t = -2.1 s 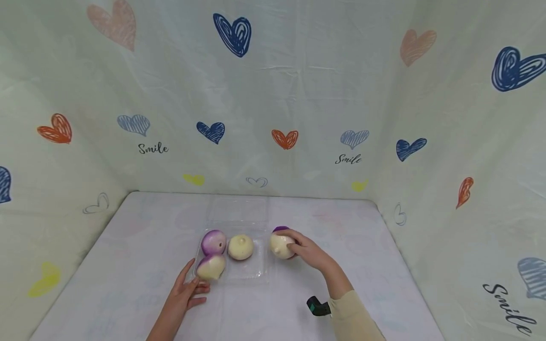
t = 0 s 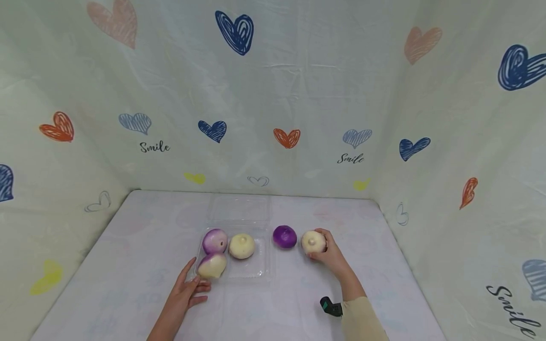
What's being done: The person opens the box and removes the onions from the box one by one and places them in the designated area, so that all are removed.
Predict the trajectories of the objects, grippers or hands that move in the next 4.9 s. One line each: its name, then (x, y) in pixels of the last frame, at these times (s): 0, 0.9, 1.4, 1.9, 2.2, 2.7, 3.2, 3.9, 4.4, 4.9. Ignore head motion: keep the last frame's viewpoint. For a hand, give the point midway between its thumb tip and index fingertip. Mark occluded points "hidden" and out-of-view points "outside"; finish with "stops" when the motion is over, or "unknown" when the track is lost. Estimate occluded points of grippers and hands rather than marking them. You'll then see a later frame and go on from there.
right hand: (310, 245) (311, 242) (312, 241) (312, 242) (311, 242) (311, 242) (311, 242) (312, 237) (292, 233) (261, 241)

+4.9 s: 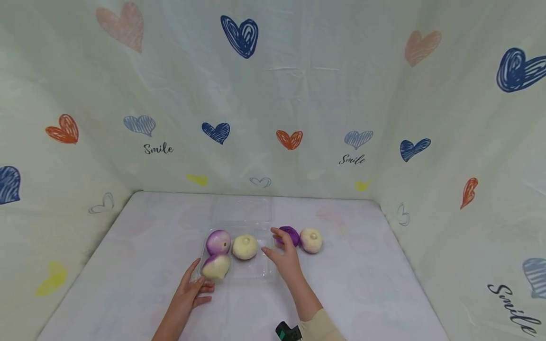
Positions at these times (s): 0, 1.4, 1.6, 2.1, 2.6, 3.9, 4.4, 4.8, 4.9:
purple onion with pale base: (218, 242) (218, 242) (218, 242) (218, 244) (218, 243) (230, 237) (250, 238) (265, 237) (271, 236)
right hand: (264, 241) (215, 245) (213, 243) (208, 242) (207, 243) (224, 236) (247, 239) (264, 238) (271, 237)

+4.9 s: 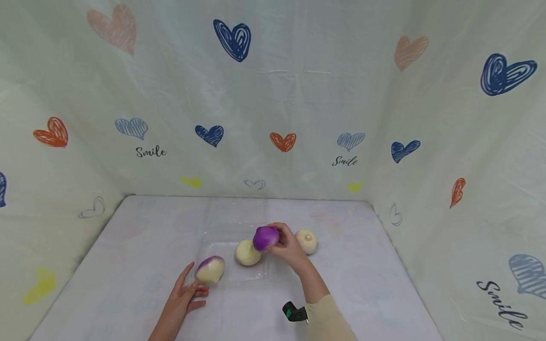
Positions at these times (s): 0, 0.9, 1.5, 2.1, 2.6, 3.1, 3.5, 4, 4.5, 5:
purple onion with pale base: (266, 238) (308, 236) (325, 240) stops
right hand: (265, 239) (308, 238) (325, 241) (326, 241) (330, 245) (331, 244) (331, 242) (328, 235) (308, 234) (281, 245)

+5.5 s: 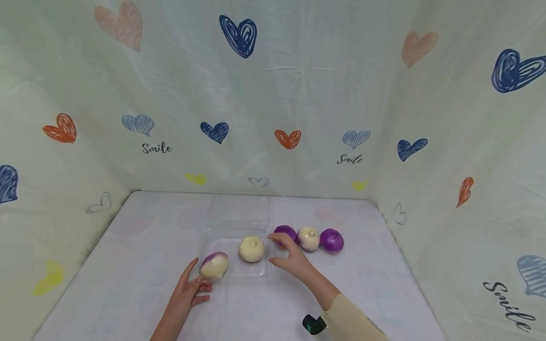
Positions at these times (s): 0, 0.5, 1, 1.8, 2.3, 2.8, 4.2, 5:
cream white onion: (252, 249) (252, 249) (251, 249) (251, 250) (251, 247) (260, 241) (312, 234) (343, 233)
white onion with purple stripe: (214, 265) (214, 265) (214, 265) (214, 265) (214, 265) (214, 265) (210, 265) (201, 266)
clear plastic clamshell box: (235, 252) (235, 252) (235, 252) (235, 252) (235, 252) (235, 252) (232, 252) (223, 252)
left hand: (196, 269) (195, 269) (195, 269) (196, 269) (195, 268) (195, 268) (193, 270) (183, 273)
right hand: (266, 251) (253, 247) (248, 250) (249, 254) (248, 251) (258, 246) (314, 238) (345, 236)

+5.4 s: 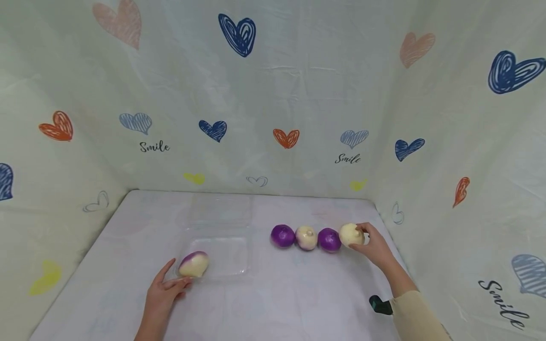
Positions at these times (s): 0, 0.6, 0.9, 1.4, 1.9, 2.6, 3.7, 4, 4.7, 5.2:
white onion with purple stripe: (194, 264) (184, 264) stops
left hand: (175, 271) (165, 271) (161, 271) stops
right hand: (353, 238) (361, 243) (361, 245) (356, 245) (354, 246) (353, 244) (321, 232) (299, 236) (250, 249) (220, 257)

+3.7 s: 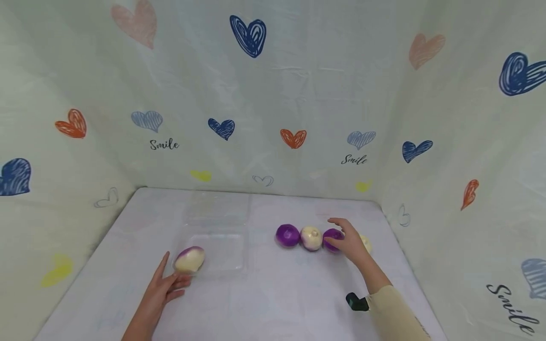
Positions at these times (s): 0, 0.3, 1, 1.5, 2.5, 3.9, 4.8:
white onion with purple stripe: (189, 260) (189, 260) (189, 260) (189, 260) (189, 260) (192, 258) (217, 246)
right hand: (326, 232) (305, 235) (256, 247) (226, 255) (192, 259) (186, 258) (208, 242)

